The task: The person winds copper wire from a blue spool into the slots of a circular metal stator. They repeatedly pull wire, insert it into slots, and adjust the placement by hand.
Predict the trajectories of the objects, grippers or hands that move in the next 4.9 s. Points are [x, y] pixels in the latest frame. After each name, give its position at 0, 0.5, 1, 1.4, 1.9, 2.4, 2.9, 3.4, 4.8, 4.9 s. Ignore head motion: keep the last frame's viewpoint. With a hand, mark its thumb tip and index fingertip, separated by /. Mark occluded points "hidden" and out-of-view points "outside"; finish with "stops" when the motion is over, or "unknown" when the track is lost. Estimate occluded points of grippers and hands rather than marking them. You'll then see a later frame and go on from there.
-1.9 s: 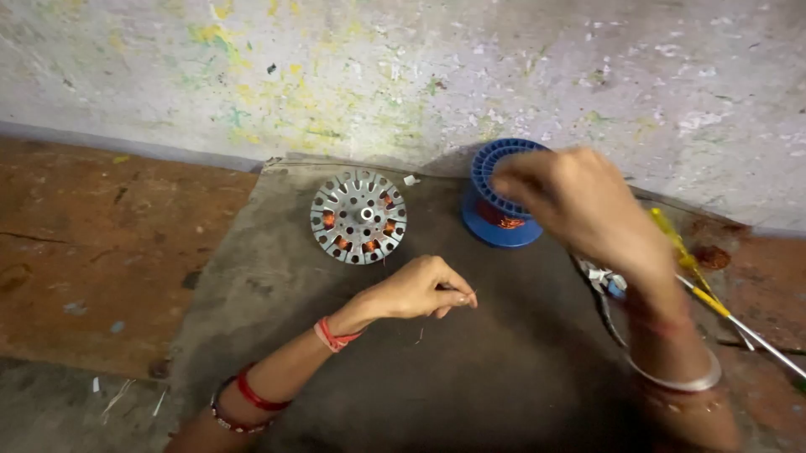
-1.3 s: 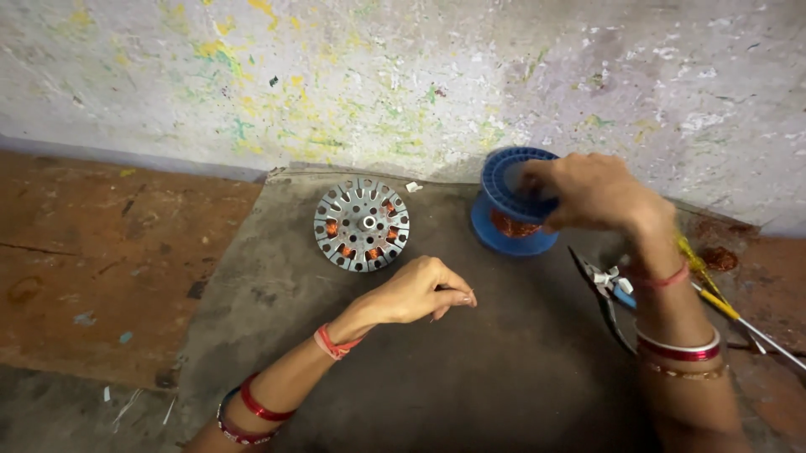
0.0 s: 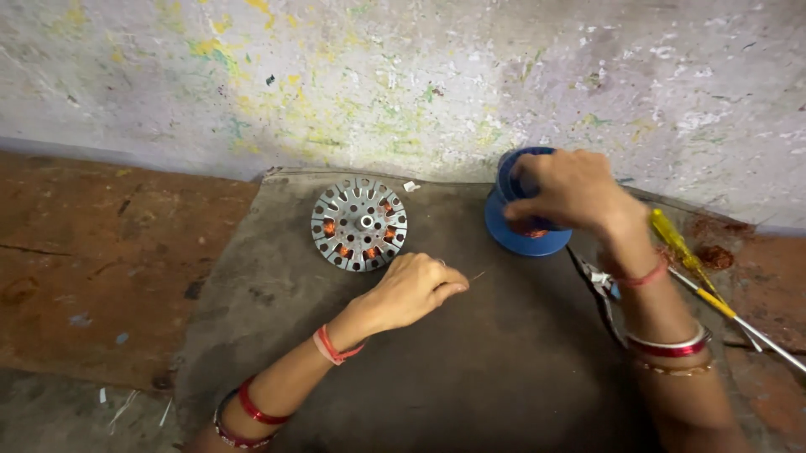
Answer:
circular metal stator: [359, 225] [359, 225] [359, 225] [359, 225] [359, 225] [359, 225] [359, 225] [359, 225] [375, 230] [376, 231]
blue spool of copper wire: [528, 204] [532, 202] [528, 202] [518, 197] [515, 198] [508, 195] [508, 196] [508, 197] [518, 191] [518, 191]
left hand: [464, 286]/[465, 283] [456, 272]/[456, 267] [437, 256]/[462, 232] [442, 267]/[461, 241] [445, 273]/[457, 237] [445, 276]/[456, 231] [458, 261]/[466, 231] [347, 175]/[309, 143] [368, 186]/[377, 188] [369, 186]/[376, 187]
right hand: [511, 212]/[532, 178] [489, 191]/[535, 188] [507, 212]/[538, 188] [515, 229]/[510, 174] [491, 209]/[520, 181] [484, 206]/[505, 175] [489, 212]/[497, 176] [487, 212]/[499, 179] [472, 214]/[464, 182] [445, 221]/[436, 198]

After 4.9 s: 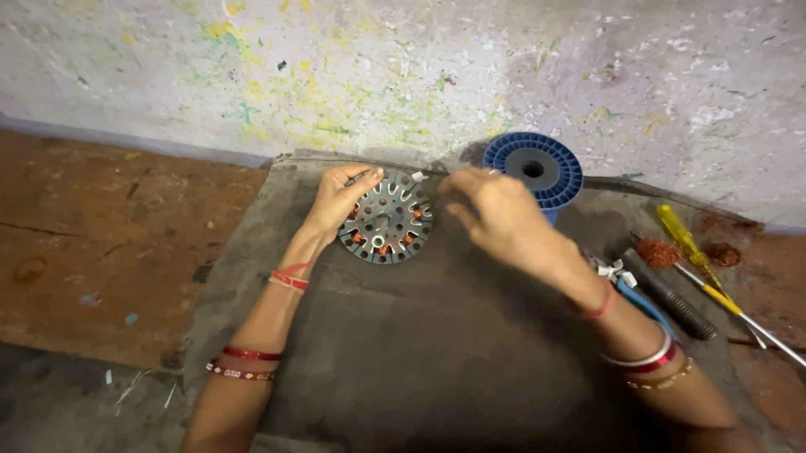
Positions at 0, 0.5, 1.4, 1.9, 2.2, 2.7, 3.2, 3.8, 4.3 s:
right hand: [455, 210]/[447, 188] [446, 202]/[450, 199] [471, 231]/[452, 225] [471, 234]/[460, 240] [446, 242]/[446, 216] [436, 209]/[443, 206] [469, 219]/[468, 211] [461, 232]/[463, 192] [430, 222]/[436, 211]

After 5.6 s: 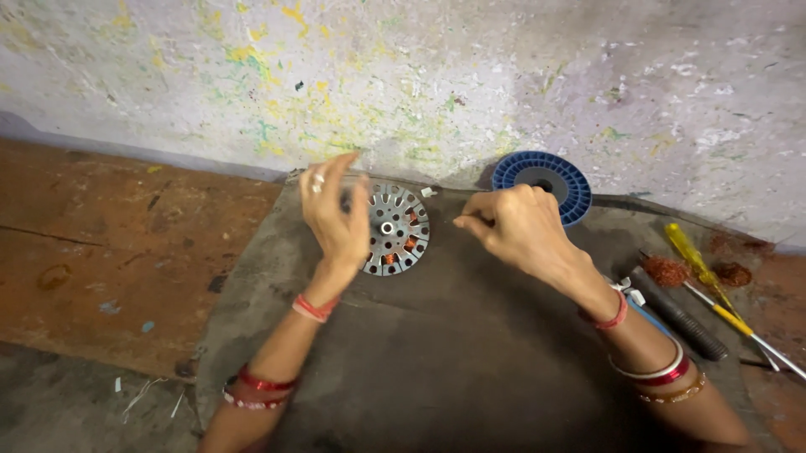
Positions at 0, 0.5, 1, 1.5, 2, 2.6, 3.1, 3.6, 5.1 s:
blue spool of copper wire: [540, 191] [540, 191] [533, 208] [535, 208] [533, 209] [527, 209] [524, 208] [537, 202] [537, 202]
left hand: [366, 183]/[356, 160] [494, 313]/[485, 307] [483, 296]/[472, 293] [473, 283]/[471, 278] [463, 270]/[471, 258] [447, 267]/[476, 248] [471, 268]/[482, 250] [363, 181]/[342, 157] [383, 185]/[384, 190]
right hand: [461, 223]/[469, 217] [506, 186]/[533, 185] [535, 235]/[545, 195] [514, 221]/[529, 178] [509, 216]/[538, 182] [498, 214]/[538, 195] [537, 240]/[519, 188] [448, 223]/[433, 196] [466, 225]/[458, 224]

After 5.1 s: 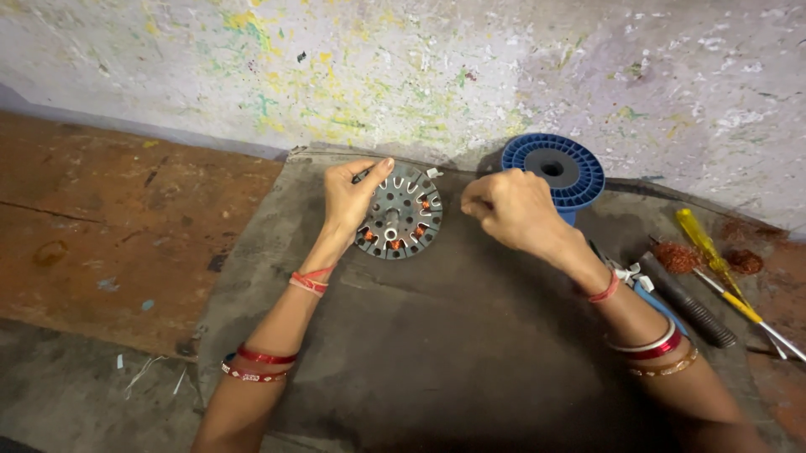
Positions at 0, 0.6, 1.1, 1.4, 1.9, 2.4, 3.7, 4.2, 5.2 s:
right hand: [475, 207]/[467, 205] [485, 184]/[488, 174] [445, 231]/[448, 206] [460, 198]/[465, 195] [478, 222]/[470, 222] [476, 196]/[479, 183] [469, 224]/[468, 220] [470, 207]/[468, 169] [469, 226]/[466, 224]

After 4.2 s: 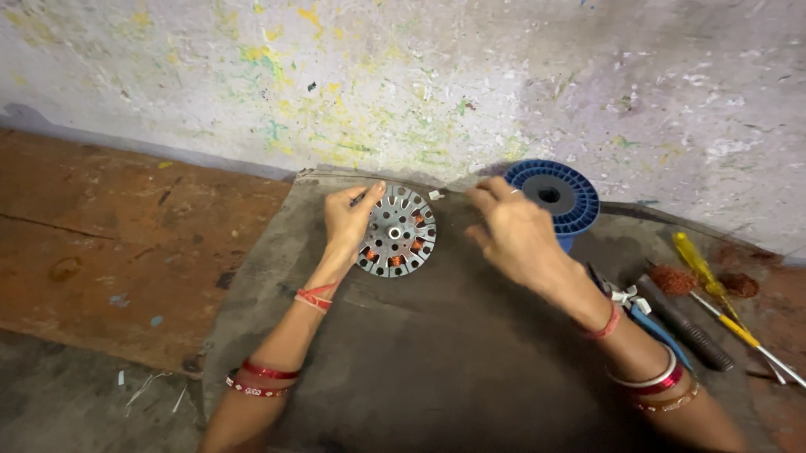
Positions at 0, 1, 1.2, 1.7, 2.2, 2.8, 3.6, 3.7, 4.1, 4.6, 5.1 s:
circular metal stator: [394, 232] [401, 235] [400, 234] [399, 234] [381, 242] stops
blue spool of copper wire: [548, 205] [548, 205] [548, 205] [548, 205] [548, 205] [548, 205] [553, 225] [549, 224] [561, 219] stops
left hand: [382, 185]/[383, 194] [396, 189]/[396, 192] [394, 187]/[395, 191] [393, 187]/[393, 194] [379, 191]/[382, 199] [476, 235]/[486, 224] [513, 330]/[499, 326] [513, 330]/[498, 326] [492, 305]/[496, 303] [493, 289]/[483, 289] [485, 273]/[479, 271]
right hand: [470, 230]/[468, 194] [469, 247]/[466, 246] [464, 232]/[464, 229] [475, 226]/[476, 226] [477, 226]/[477, 218] [511, 304]/[489, 285] [551, 241]/[549, 200] [517, 226]/[550, 194] [569, 247]/[542, 198] [550, 241]/[559, 190] [538, 230]/[548, 183]

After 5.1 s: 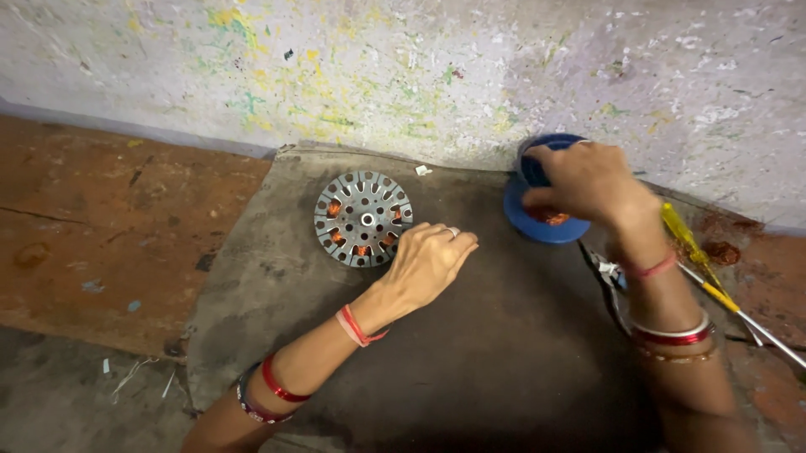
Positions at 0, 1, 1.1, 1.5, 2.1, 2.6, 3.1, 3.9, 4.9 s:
left hand: [473, 248]/[467, 245] [464, 240]/[481, 223] [473, 248]/[486, 238] [363, 159]/[345, 146] [401, 185]/[379, 186] [382, 171]/[366, 192] [386, 174]/[370, 193] stops
right hand: [526, 203]/[537, 154] [546, 229]/[536, 163] [538, 227]/[536, 166] [426, 217]/[409, 181] [438, 211]/[442, 207] [435, 228]/[432, 200] [432, 228]/[432, 223] [453, 218]/[461, 177] [437, 218]/[441, 214]

